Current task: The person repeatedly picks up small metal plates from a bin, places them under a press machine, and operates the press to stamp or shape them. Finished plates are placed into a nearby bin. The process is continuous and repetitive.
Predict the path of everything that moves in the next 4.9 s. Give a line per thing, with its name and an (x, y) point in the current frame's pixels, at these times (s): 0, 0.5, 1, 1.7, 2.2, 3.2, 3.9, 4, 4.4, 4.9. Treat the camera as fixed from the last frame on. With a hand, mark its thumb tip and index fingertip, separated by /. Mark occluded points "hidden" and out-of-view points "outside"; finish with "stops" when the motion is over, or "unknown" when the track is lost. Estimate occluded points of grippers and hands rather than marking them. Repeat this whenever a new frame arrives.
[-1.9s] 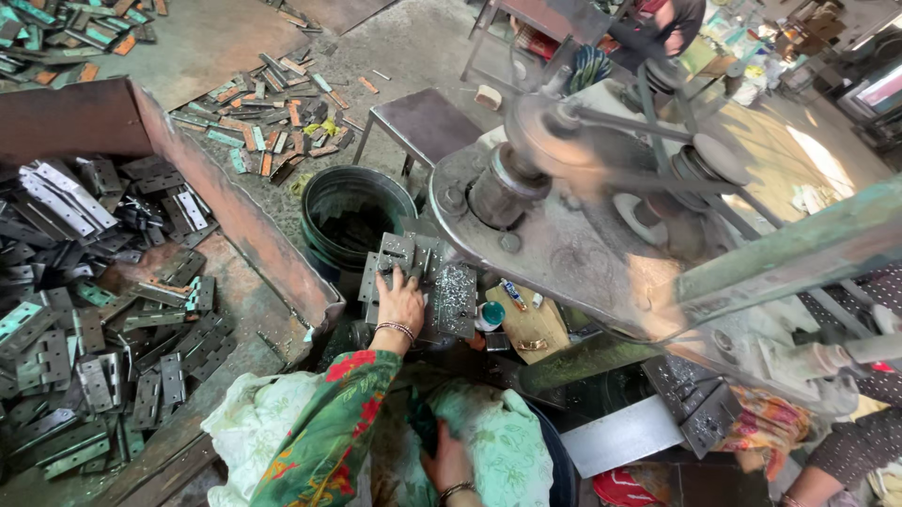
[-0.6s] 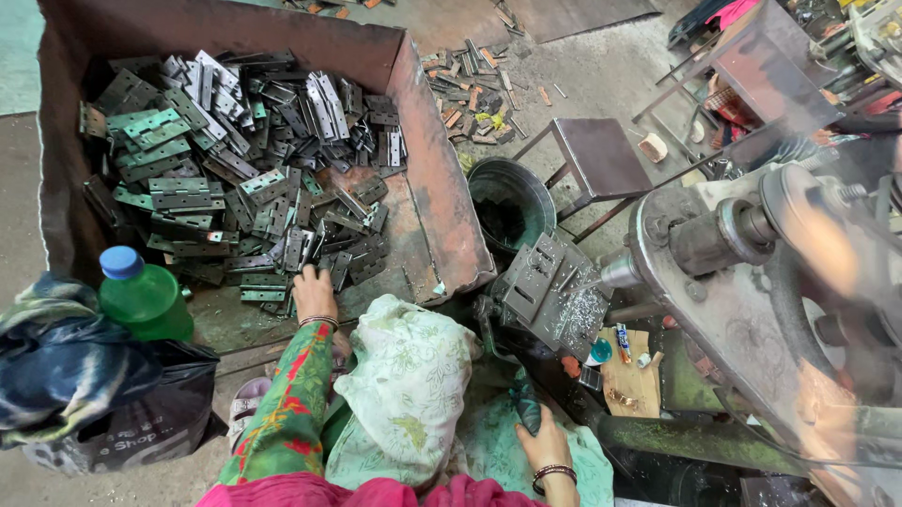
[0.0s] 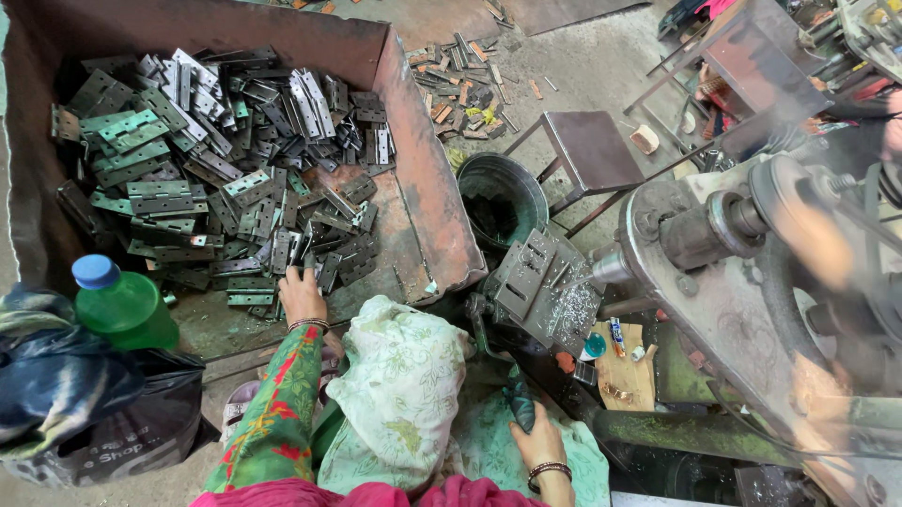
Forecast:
dark wrapped lever handle: (520, 400) (525, 406) (530, 410) (534, 410) (505, 418) (517, 414) (503, 420) (514, 415) (500, 418) (511, 409)
steel hinge: (300, 252) (360, 227) (546, 292) (531, 268) (529, 267) (531, 266) (530, 266) (531, 265) (531, 264) (523, 261)
left hand: (310, 289)/(309, 270) (378, 261)/(363, 242) (524, 342)/(521, 334) (530, 325)/(525, 317) (533, 322)/(528, 311) (538, 322)/(533, 310) (534, 318)/(532, 309) (535, 315)/(531, 306) (539, 308)/(535, 300) (533, 303)/(525, 293)
right hand: (513, 426)/(534, 403) (509, 429)/(533, 406) (501, 432)/(523, 416) (502, 432)/(527, 411) (480, 443)/(509, 421) (494, 435)/(514, 418) (478, 439)/(507, 420) (491, 437)/(512, 419) (477, 441)/(506, 417) (489, 435)/(512, 416)

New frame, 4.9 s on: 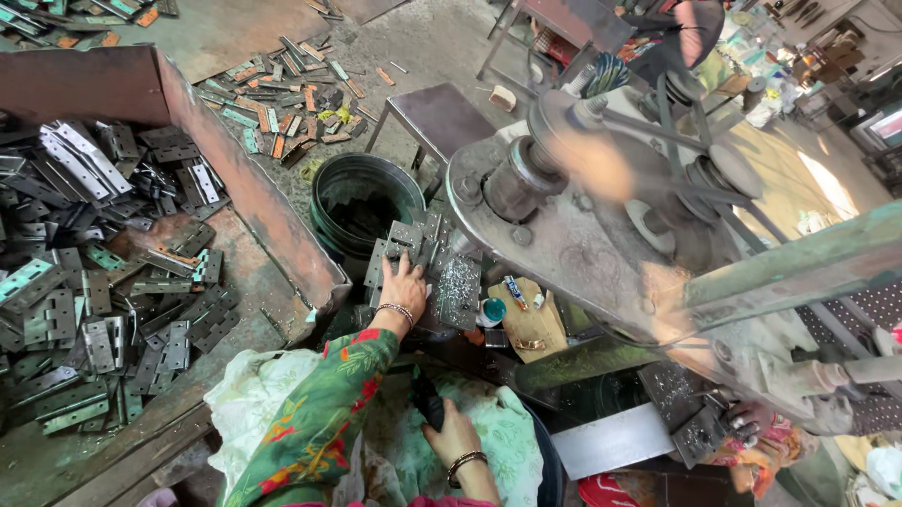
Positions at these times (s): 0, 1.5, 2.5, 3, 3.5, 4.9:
steel hinge: (403, 249) (407, 258) (457, 290) (406, 257) (405, 257) (402, 245)
left hand: (426, 287)/(417, 279) (424, 316)/(425, 310) (425, 294)/(426, 281) (427, 314)/(420, 309) (427, 304)/(423, 298) (430, 287)/(422, 277)
right hand: (425, 428)/(444, 401) (438, 395)/(461, 367) (472, 307)/(482, 298) (437, 377)/(447, 351) (413, 437)/(438, 404) (409, 436)/(430, 403)

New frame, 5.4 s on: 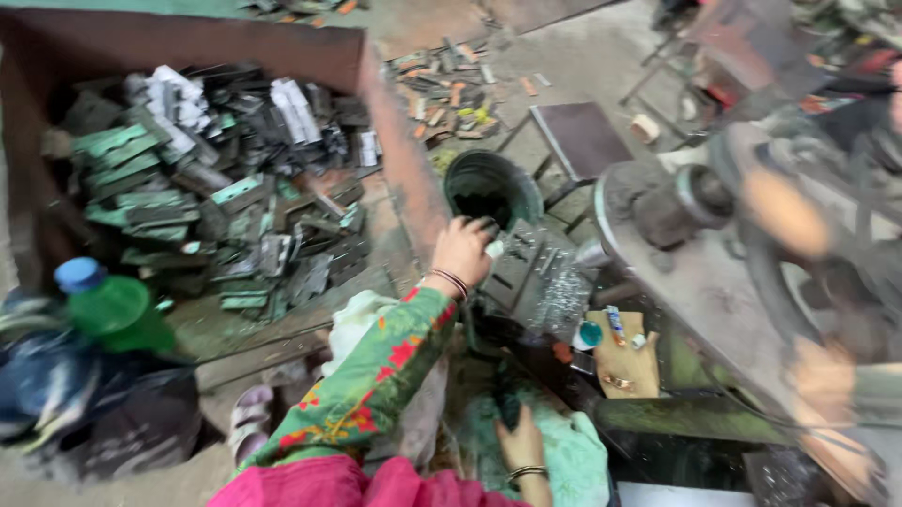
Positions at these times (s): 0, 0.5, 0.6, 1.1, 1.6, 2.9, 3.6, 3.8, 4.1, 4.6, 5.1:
dark wrapped lever handle: (507, 396) (511, 392) (511, 393) (511, 395) (512, 399) (507, 398) (488, 409) (493, 403) (506, 394) (495, 401) (495, 398)
steel hinge: hidden (289, 255) (292, 254) (276, 219) (539, 276) (515, 255) (516, 255) (517, 250) (516, 251) (522, 249) (522, 246)
left hand: (484, 254)/(488, 234) (306, 299)/(302, 282) (295, 285)/(296, 267) (306, 251)/(299, 232) (523, 325)/(545, 317) (525, 306)/(520, 302) (524, 305)/(519, 301) (524, 303)/(521, 297) (525, 302)/(520, 298) (526, 300)/(524, 294) (528, 296)/(526, 288)
right hand: (497, 418)/(519, 401) (505, 414)/(529, 393) (504, 415)/(526, 395) (498, 415)/(518, 396) (495, 422)/(517, 402) (492, 424)/(517, 401) (474, 426)/(502, 410) (481, 425)/(506, 406) (494, 418)/(518, 400) (483, 422)/(507, 403) (479, 428)/(501, 407)

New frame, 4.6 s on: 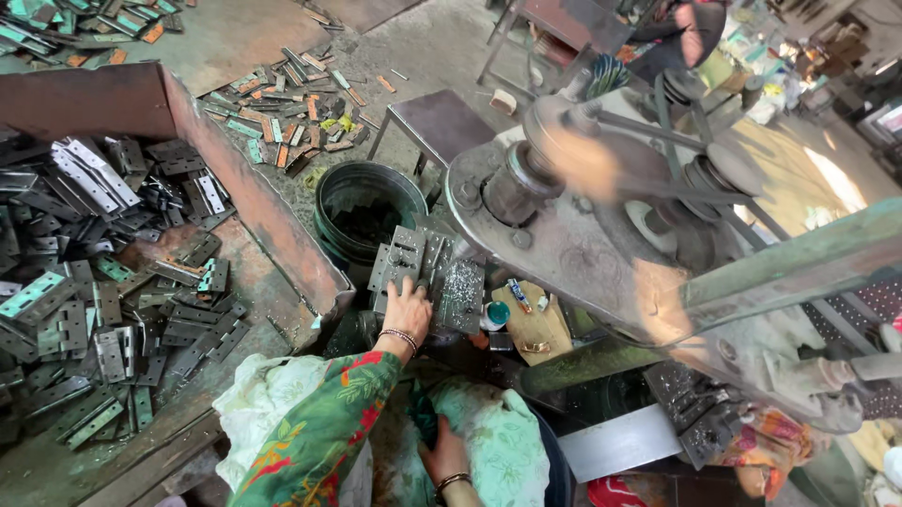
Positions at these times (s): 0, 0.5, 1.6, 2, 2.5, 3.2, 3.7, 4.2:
steel hinge: (404, 261) (404, 257) (398, 262) (401, 253) (403, 253) (402, 270) (401, 271) (472, 316)
left hand: (423, 309)/(420, 304) (423, 304)/(420, 297) (419, 304)/(413, 296) (422, 289)/(418, 282) (425, 294)/(421, 287) (428, 325)/(417, 320) (422, 343)/(422, 331) (436, 316)/(442, 306)
right hand: (419, 441)/(438, 412) (417, 449)/(433, 419) (424, 443)/(442, 413) (418, 446)/(436, 418) (418, 447)/(437, 418) (432, 438)/(451, 409) (429, 436)/(447, 412) (474, 333)/(482, 327)

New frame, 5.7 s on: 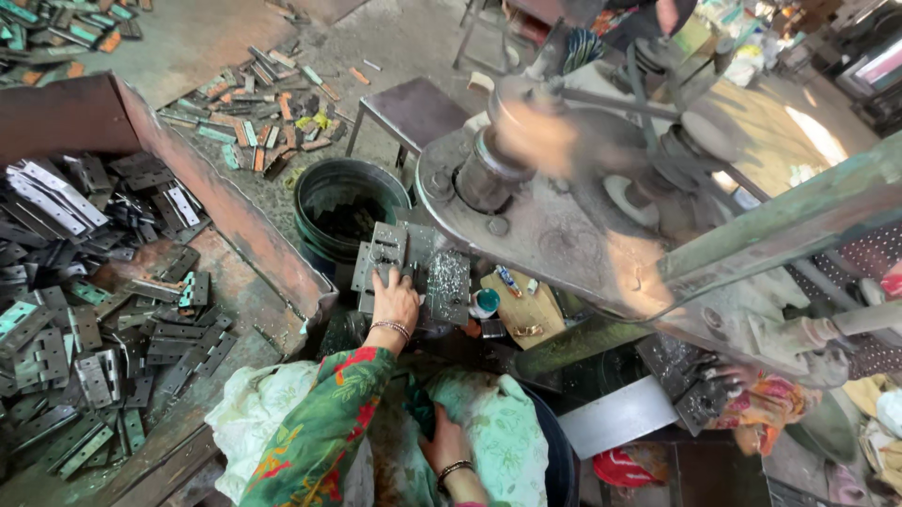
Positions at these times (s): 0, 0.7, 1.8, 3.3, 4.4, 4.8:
dark wrapped lever handle: (420, 408) (416, 400) (419, 408) (417, 407) (436, 388) (431, 395)
left hand: (419, 296)/(409, 294) (422, 291)/(412, 286) (415, 297)/(407, 290) (424, 269)/(413, 249) (223, 353)/(214, 339) (225, 358)/(217, 335)
right hand: (422, 434)/(437, 399) (418, 427)/(435, 392) (420, 430)/(438, 399) (416, 433)/(433, 399) (437, 413)/(449, 383) (430, 422)/(445, 389)

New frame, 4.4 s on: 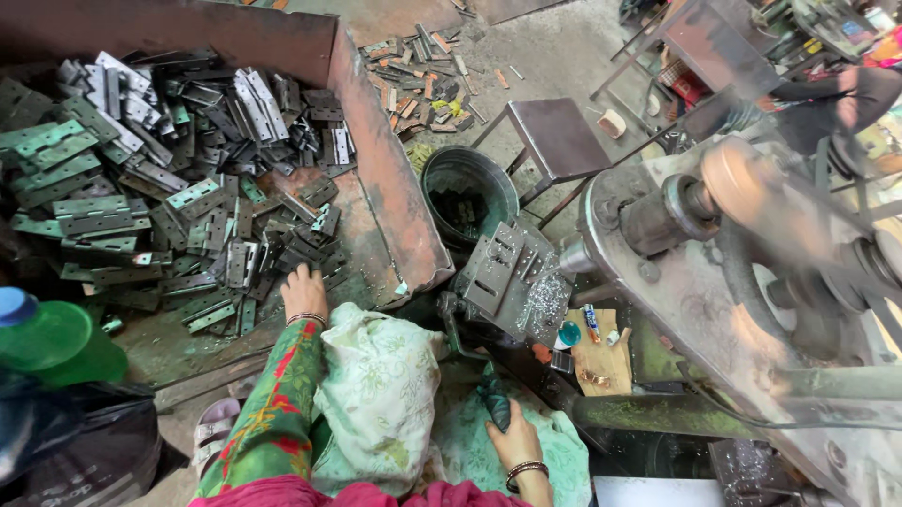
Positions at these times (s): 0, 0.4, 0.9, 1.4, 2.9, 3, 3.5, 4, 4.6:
dark wrapped lever handle: (495, 399) (491, 404) (489, 401) (490, 401) (471, 409) (471, 407) (467, 409) (483, 406) (492, 403)
steel hinge: (299, 259) (306, 258) (478, 247) (494, 258) (497, 251) (500, 249) (500, 248) (499, 252) (498, 262)
left hand: (317, 287)/(314, 271) (319, 293)/(320, 270) (461, 266)/(482, 249) (505, 329)/(498, 313) (507, 299)/(499, 294) (507, 303)/(500, 293) (516, 292)/(506, 284) (509, 299)/(503, 290) (494, 334)/(494, 322)
right hand: (488, 423)/(508, 399) (482, 428)/(503, 403) (480, 428)/(502, 404) (478, 426)/(503, 403) (456, 433)/(482, 408) (460, 430)/(485, 405) (457, 437)/(484, 410) (474, 435)/(495, 414) (481, 428)/(503, 409)

